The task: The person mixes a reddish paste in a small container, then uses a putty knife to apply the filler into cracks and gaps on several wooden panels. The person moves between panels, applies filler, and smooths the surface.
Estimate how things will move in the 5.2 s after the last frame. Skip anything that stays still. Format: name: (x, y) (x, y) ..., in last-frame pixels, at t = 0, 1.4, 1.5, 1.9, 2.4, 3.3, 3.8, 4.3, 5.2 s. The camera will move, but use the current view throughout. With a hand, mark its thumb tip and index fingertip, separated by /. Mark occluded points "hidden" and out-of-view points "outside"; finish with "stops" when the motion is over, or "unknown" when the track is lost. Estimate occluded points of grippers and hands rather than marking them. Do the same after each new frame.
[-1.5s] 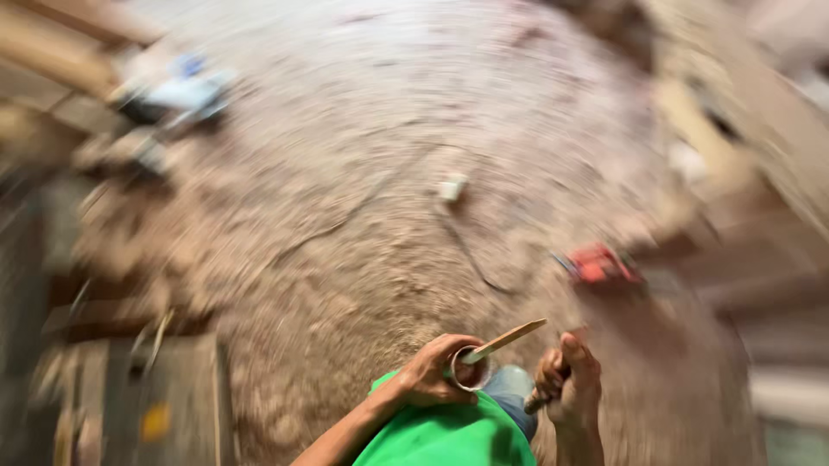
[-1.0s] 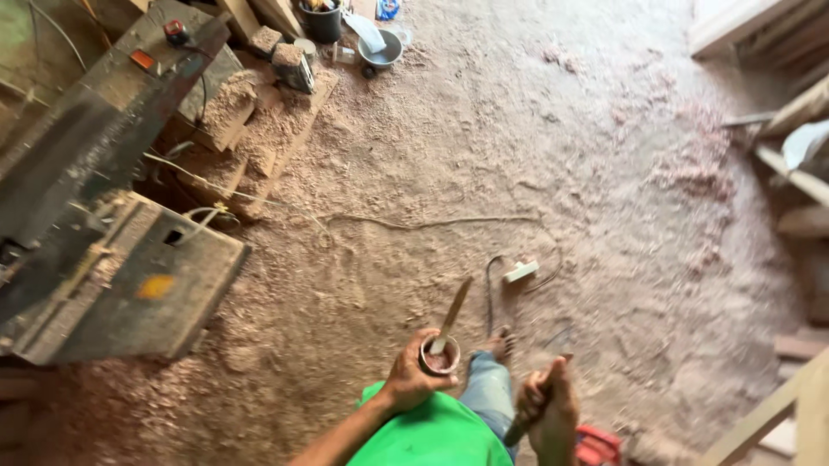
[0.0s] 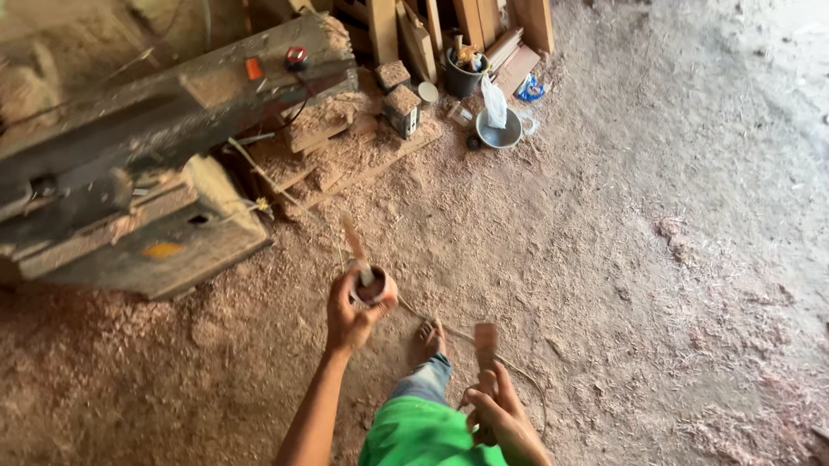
small orange filler cup with stirring stick: (374, 286) (311, 16) (306, 9) stops
narrow filler-stained putty knife: (486, 369) outside outside (443, 91) (482, 138) (401, 2) outside outside outside
left hand: (392, 298)/(367, 265) outside (368, 2)/(336, 8) (454, 85)/(454, 94) (488, 129)/(490, 137) (403, 0)/(410, 5) outside outside outside
right hand: (472, 392)/(480, 373) outside outside (463, 2)/(468, 7) (460, 41)/(446, 38) outside outside outside outside

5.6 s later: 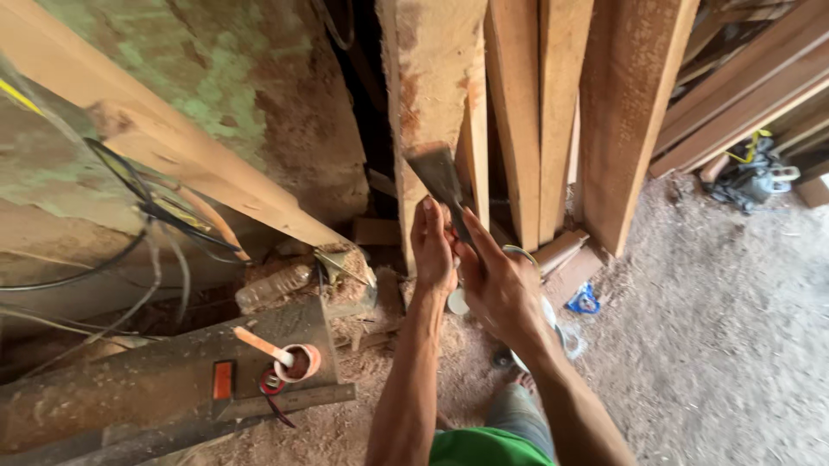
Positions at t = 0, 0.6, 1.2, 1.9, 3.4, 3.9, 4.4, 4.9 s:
narrow filler-stained putty knife: (426, 150) hidden hidden (427, 157) (413, 407) outside outside (484, 382)
wide dark metal scraper: (444, 189) (447, 182) (451, 180) (455, 202) (564, 350) (531, 289) (519, 291) (519, 291)
left hand: (429, 202)/(441, 212) (435, 203)/(450, 215) (432, 208)/(451, 218) (445, 210)/(437, 195) (424, 406)/(412, 400) (465, 452)/(456, 458) outside (364, 405)/(315, 410)
right hand: (464, 252)/(467, 216) (470, 253)/(477, 211) (469, 245)/(478, 206) (477, 261)/(480, 222) (559, 365)/(570, 384) (533, 298)/(539, 303) (521, 349)/(519, 362) (483, 397)/(485, 409)

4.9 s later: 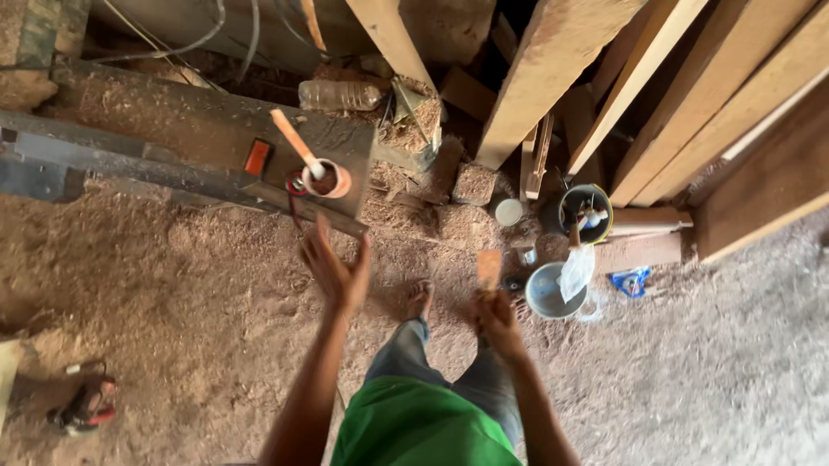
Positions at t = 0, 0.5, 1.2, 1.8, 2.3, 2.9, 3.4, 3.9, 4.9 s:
small orange filler cup with stirring stick: (326, 179) (428, 254) outside outside outside outside outside outside outside
narrow filler-stained putty knife: (488, 287) (501, 379) outside outside outside outside outside outside outside
left hand: (367, 242)/(322, 221) (445, 265)/(438, 237) outside outside outside outside outside outside outside
right hand: (479, 298)/(475, 308) (500, 401)/(509, 387) outside outside outside outside outside outside outside

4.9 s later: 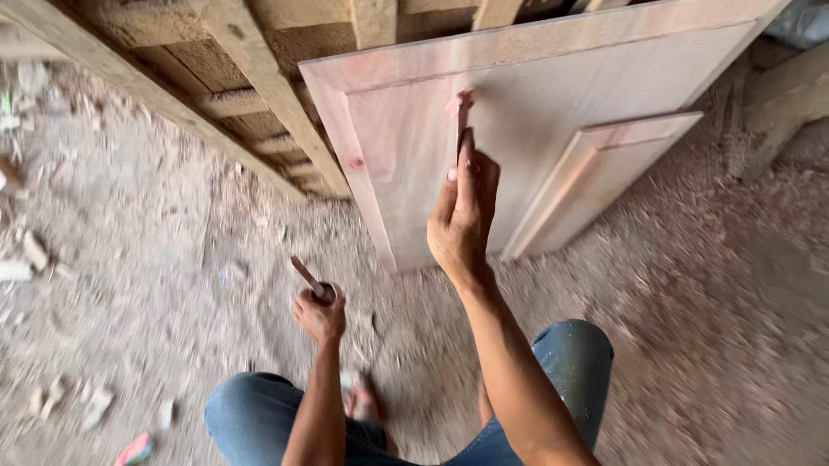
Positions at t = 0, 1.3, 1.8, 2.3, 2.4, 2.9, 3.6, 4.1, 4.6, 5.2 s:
small orange filler cup with stirring stick: (324, 296) (327, 271) hidden hidden hidden hidden hidden hidden hidden hidden
narrow filler-stained putty knife: (461, 142) (444, 163) (447, 145) (445, 129) (459, 157) (448, 143) (440, 138) (441, 221) (454, 168) (512, 279)
left hand: (339, 283)/(313, 289) (365, 282)/(329, 274) (352, 151)/(339, 133) (365, 134)/(339, 150) (367, 136)/(341, 149) (366, 137)/(339, 149) (362, 139)/(341, 148) (362, 138)/(343, 147) (362, 140)/(349, 132) (271, 241)/(264, 235)
right hand: (451, 169)/(462, 131) (443, 197)/(450, 161) (446, 178)/(447, 135) (457, 172)/(450, 122) (464, 185)/(453, 137) (454, 175)/(461, 140) (450, 167)/(449, 127) (440, 234)/(448, 208) (457, 196)/(458, 163) (514, 279)/(511, 259)

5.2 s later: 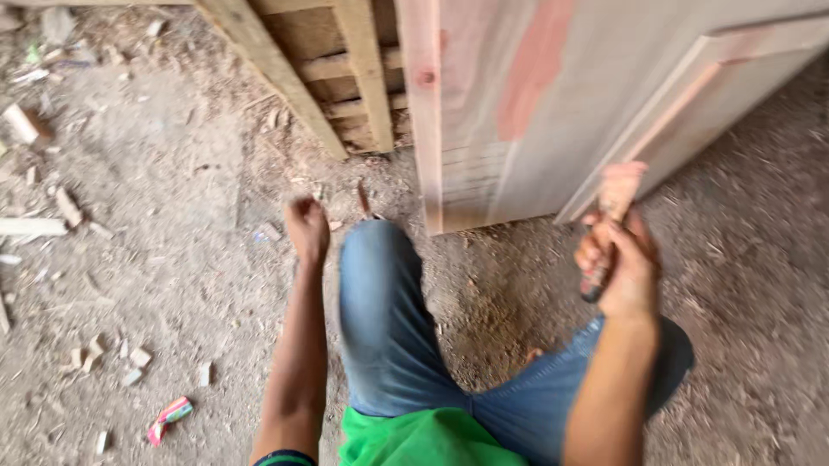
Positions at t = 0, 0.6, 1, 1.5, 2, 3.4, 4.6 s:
small orange filler cup with stirring stick: hidden (380, 204) (379, 237) (638, 240) (752, 245) hidden hidden
narrow filler-stained putty knife: (611, 227) (606, 230) (590, 233) (689, 222) (790, 261) hidden hidden
small narrow wooden panel: (686, 116) (686, 116) (686, 116) (686, 116) (714, 123) outside outside
left hand: (316, 197)/(308, 191) (403, 233)/(363, 211) (408, 239)/(375, 227) (647, 288)/(634, 213) (781, 109)/outside unknown
right hand: (615, 225)/(609, 203) (594, 235)/(585, 216) (584, 243)/(570, 220) (686, 244)/(653, 217) (767, 268)/(771, 240) unknown

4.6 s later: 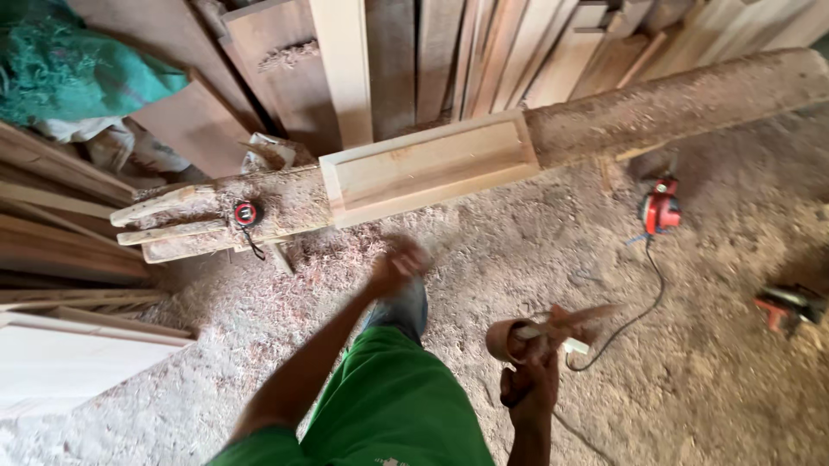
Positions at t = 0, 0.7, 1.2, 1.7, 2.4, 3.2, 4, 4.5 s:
small orange filler cup with stirring stick: (514, 342) (306, 199) (283, 192) stops
narrow filler-stained putty knife: (551, 343) (424, 191) (505, 188) (523, 167) (532, 159) stops
left hand: (415, 254)/(409, 229) (329, 190)/(312, 189) (308, 201)/(291, 204) (457, 153)/(416, 133) (457, 156)/(418, 133) (459, 155)/(418, 132) (455, 158)/(416, 133) (454, 160)/(414, 140)
right hand: (532, 354)/(540, 332) (426, 189)/(416, 197) (508, 190)/(503, 187) (515, 182)/(525, 160) (530, 165)/(520, 152) (540, 165)/(535, 151) (527, 170)/(533, 166) (528, 172)/(533, 167)

